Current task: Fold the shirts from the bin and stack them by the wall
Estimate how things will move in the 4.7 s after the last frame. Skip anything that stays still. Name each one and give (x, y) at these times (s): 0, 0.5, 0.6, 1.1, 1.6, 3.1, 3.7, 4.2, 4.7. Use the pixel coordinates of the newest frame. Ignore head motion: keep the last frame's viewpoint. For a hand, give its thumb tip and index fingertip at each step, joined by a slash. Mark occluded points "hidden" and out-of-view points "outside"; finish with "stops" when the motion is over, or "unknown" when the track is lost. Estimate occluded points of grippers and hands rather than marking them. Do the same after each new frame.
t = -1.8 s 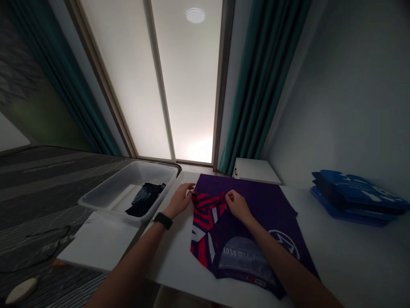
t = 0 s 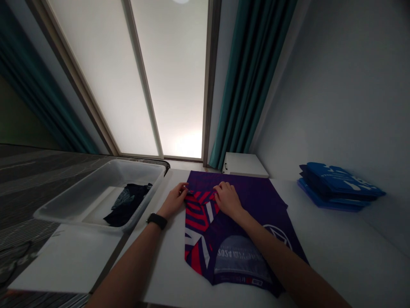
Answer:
left hand: (187, 190)/(189, 185) (188, 190)/(190, 186) (188, 190)/(190, 186) (187, 191)/(190, 187) (184, 190)/(188, 187) (186, 192)/(188, 190) (186, 192)/(189, 190) (186, 192)/(189, 189) (205, 213)/(204, 215)
right hand: (216, 193)/(214, 190) (203, 187)/(202, 188) (202, 182)/(201, 183) (210, 181)/(213, 183) (220, 188)/(220, 188) (208, 181)/(207, 179) (218, 192)/(217, 183) (231, 191)/(228, 185) (246, 205)/(241, 200)

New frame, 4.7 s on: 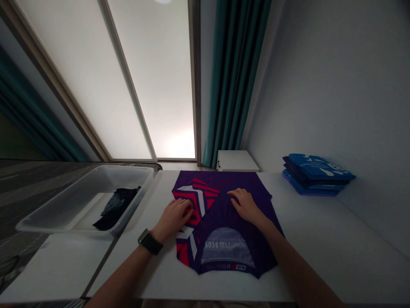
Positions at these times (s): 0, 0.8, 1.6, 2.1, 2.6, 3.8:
left hand: (192, 210)/(191, 212) (177, 241)/(178, 244) (175, 241)/(177, 239) (175, 239)/(174, 243) (175, 239)/(173, 244) (177, 194)/(180, 192)
right hand: (232, 198)/(227, 195) (236, 201)/(231, 199) (235, 203)/(231, 200) (231, 198)/(227, 198) (230, 194)/(224, 193) (222, 203)/(215, 205)

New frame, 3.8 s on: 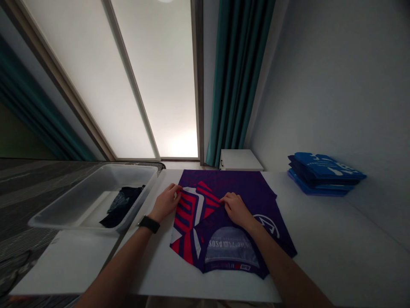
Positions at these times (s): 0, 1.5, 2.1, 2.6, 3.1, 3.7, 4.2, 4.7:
right hand: (226, 203)/(219, 204) (222, 200)/(223, 204) (221, 201)/(221, 203) (223, 200)/(222, 199) (206, 181)/(205, 183) (200, 181)/(199, 181) stops

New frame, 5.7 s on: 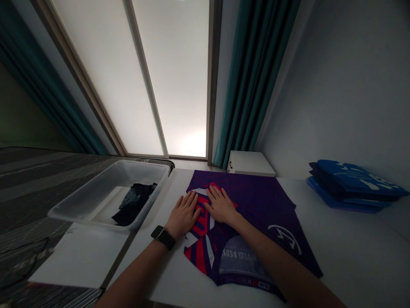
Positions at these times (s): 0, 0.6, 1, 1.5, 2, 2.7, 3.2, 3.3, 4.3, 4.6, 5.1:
left hand: (200, 210)/(200, 196) (199, 207)/(198, 193) (187, 196)/(190, 185) (198, 207)/(198, 194) (184, 193)/(187, 187) (190, 192)/(191, 192) (191, 193)/(194, 191) (189, 193)/(194, 191) (190, 193)/(191, 194) stops

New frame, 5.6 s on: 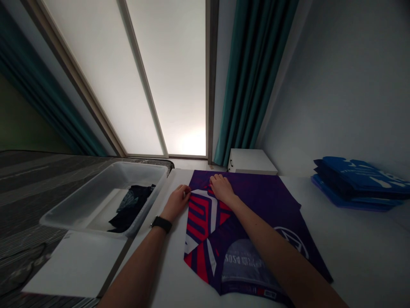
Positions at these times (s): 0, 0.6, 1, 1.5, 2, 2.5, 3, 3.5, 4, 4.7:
purple shirt with red and white striped sleeve: (247, 222) (246, 223) (246, 224) (243, 223) (243, 223) (245, 224) (246, 225) (248, 227) (250, 234) (245, 232)
left hand: (190, 193)/(191, 194) (189, 194)/(191, 195) (190, 196)/(192, 197) (203, 209)/(205, 210) (204, 211)/(203, 214) (205, 210)/(205, 212) (222, 226)/(224, 207) (233, 274)/(237, 235) (240, 295)/(241, 248) (212, 204)/(209, 190)
right hand: (212, 185)/(210, 183) (238, 185)/(234, 184) (247, 207)/(242, 203) (268, 191)/(266, 186) (268, 187)/(268, 188) (261, 193)/(259, 186) (243, 214)/(244, 198) (250, 258)/(249, 226) (260, 286)/(255, 243) (266, 207)/(268, 194)

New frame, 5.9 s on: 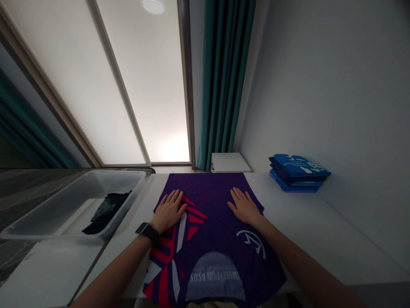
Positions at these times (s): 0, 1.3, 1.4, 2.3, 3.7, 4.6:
purple shirt with red and white striped sleeve: (212, 232) (208, 227) (208, 228) (208, 223) (206, 216) (207, 218)
left hand: (186, 205)/(184, 193) (181, 194)/(179, 185) (183, 192)/(181, 183) (178, 184)/(178, 177) (178, 184)/(178, 177) (166, 176)/(168, 173)
right hand: (228, 202)/(231, 191) (223, 196)/(224, 187) (222, 193)/(223, 185) (236, 179)/(235, 174) (230, 186)/(228, 190) (230, 191)/(229, 193)

